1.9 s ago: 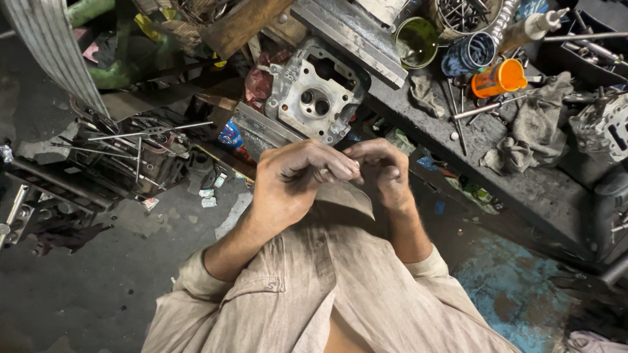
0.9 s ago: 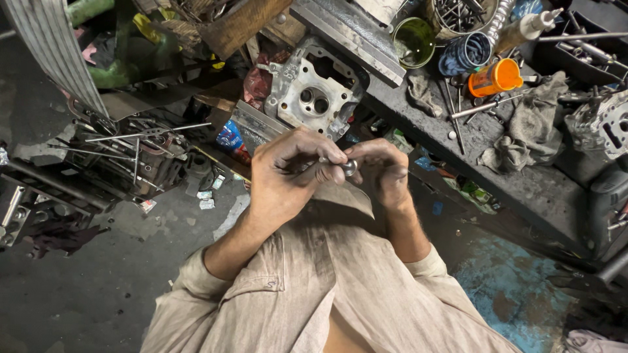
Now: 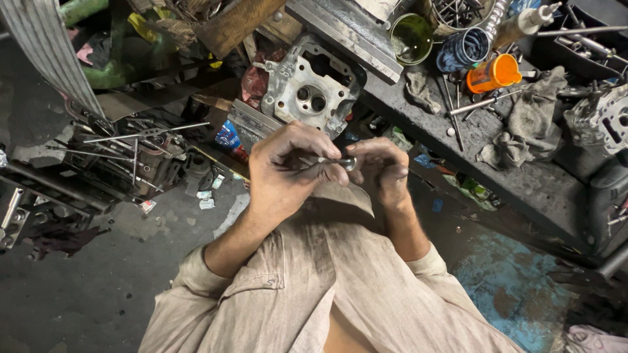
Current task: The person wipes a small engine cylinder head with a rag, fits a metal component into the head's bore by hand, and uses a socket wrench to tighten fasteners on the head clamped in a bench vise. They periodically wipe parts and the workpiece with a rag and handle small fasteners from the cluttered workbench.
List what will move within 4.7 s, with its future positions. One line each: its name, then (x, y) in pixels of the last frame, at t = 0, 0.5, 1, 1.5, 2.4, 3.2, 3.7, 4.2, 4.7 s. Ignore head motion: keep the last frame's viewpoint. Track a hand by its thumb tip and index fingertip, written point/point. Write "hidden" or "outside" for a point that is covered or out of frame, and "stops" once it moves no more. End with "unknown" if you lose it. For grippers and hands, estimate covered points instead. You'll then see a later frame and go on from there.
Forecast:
small metal engine valve: (339, 162) (343, 162) (342, 173) (321, 82) (318, 104) (310, 100) stops
left hand: (334, 158)/(324, 153) (340, 165)/(332, 161) (329, 206)/(339, 215) (273, 171)/(265, 179) (225, 107)/(216, 95) (274, 67)/(263, 38) (268, 73)/(270, 58) (268, 88)/(280, 88) (271, 78)/(279, 64)
right hand: (406, 174)/(355, 149) (397, 163)/(353, 145) (346, 190)/(360, 173) (328, 82)/(341, 62) (335, 114)/(325, 107) (310, 124)/(305, 108) (318, 122)/(312, 106) (325, 125)/(316, 108) (309, 116)/(308, 105)

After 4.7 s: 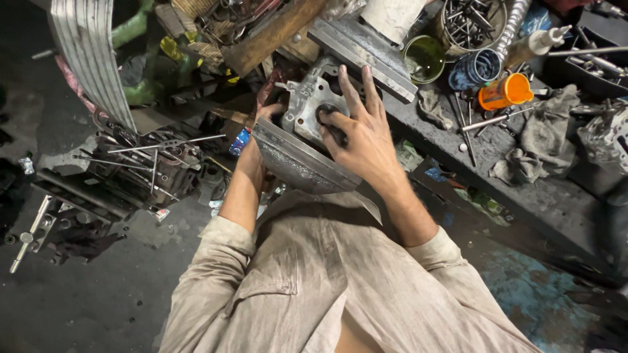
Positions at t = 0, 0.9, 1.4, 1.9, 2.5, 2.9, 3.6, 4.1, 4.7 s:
left hand: (288, 96)/(296, 83) (291, 94)/(294, 69) (288, 96)/(289, 70) (288, 96)/(286, 70) (287, 96)/(289, 76) (291, 94)/(285, 71) (290, 96)/(285, 65) stops

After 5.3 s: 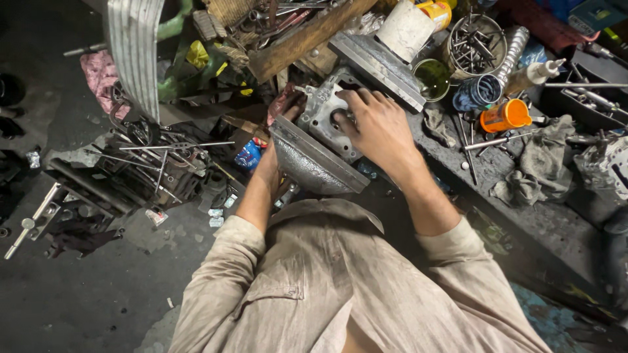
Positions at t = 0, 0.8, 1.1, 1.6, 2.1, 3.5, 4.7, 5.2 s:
small metal engine valve: (339, 119) hidden hidden hidden (424, 91) hidden hidden hidden
metal T-handle socket wrench: (486, 143) (486, 143) (486, 143) (486, 143) (486, 143) (459, 174) hidden (399, 172)
left hand: (306, 98)/(307, 81) (274, 109)/(285, 101) (260, 111)/(262, 103) (278, 115)/(262, 101) (279, 117)/(265, 105) (267, 118)/(254, 110) (274, 115)/(266, 106) (287, 112)/(279, 103)
right hand: (340, 119)/(346, 97) (524, 89)/(539, 71) (442, 111)/(445, 106) (402, 59)/(404, 46) (453, 83)/(459, 72) (451, 187)/(458, 179) (535, 200)/(563, 190) (384, 159)/(368, 137)

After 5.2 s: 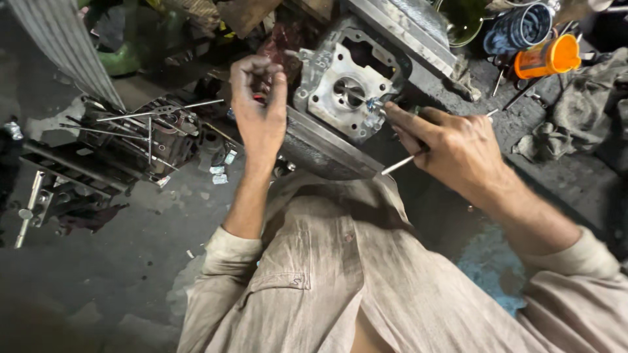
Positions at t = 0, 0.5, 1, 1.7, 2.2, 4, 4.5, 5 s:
metal T-handle socket wrench: (422, 152) (418, 111) (405, 113) (378, 102) (380, 110) (419, 105) (392, 100) (411, 104)
left hand: (279, 75)/(267, 64) (287, 76)/(282, 66) (284, 78)/(274, 64) (360, 141)/(347, 136) (363, 182)/(352, 168) unknown
right hand: (402, 132)/(383, 106) (436, 116)/(376, 115) (411, 130)/(386, 119) (445, 65)/(421, 40) (406, 117)/(387, 81) (418, 97)/(423, 90) (422, 115)/(363, 82) (441, 129)/(446, 111)

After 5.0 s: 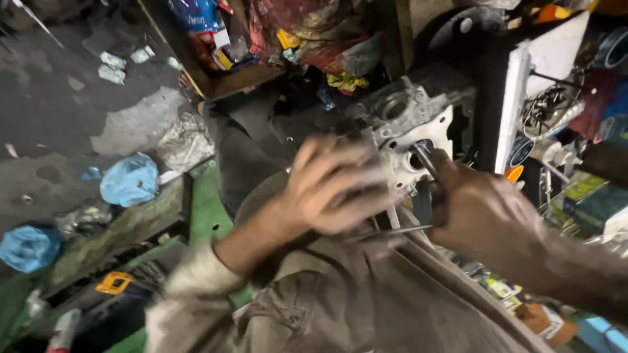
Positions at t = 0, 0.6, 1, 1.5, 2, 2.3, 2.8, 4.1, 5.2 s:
metal T-handle socket wrench: (434, 176) (515, 264) (453, 216) (458, 199) (499, 249) (431, 195) (472, 224) (482, 232) (477, 212)
left hand: (408, 198)/(414, 167) (443, 204)/(412, 183) (369, 234)/(368, 200) (569, 152)/(574, 123) (364, 222)/(355, 208) (382, 222)/(385, 182) (539, 159)/(529, 126) (536, 137)/(550, 129) (245, 127)/(222, 95)
right hand: (441, 210)/(448, 193) (541, 211)/(576, 176) (424, 200)/(440, 155) (461, 170)/(437, 162) (440, 192)/(439, 143) (432, 217)/(434, 174) (489, 190)/(460, 175) (488, 227)/(446, 186) (431, 190)/(449, 188)

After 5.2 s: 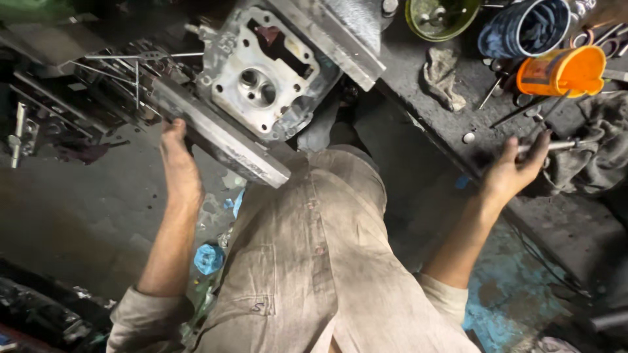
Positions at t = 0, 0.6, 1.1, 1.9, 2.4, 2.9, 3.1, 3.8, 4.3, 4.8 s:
small metal engine valve: (435, 18) (435, 18) (435, 18) hidden hidden hidden hidden hidden hidden (311, 86)
metal T-handle socket wrench: (554, 146) (545, 113) stops
large grey rag: (597, 152) (598, 139) (521, 143) (314, 156) (353, 97) (407, 127) (452, 203) (584, 188) stops
left hand: (177, 122)/(182, 108) (177, 125)/(171, 123) (176, 116)/(167, 103) (212, 119)/(205, 99) (224, 126)/(222, 109) (225, 127)/(226, 110) (224, 129)/(225, 107) (220, 125)/(210, 106) (190, 112)/(194, 103) (224, 45)/(242, 31)
right hand: (517, 141)/(552, 130) (566, 155)/outside unknown

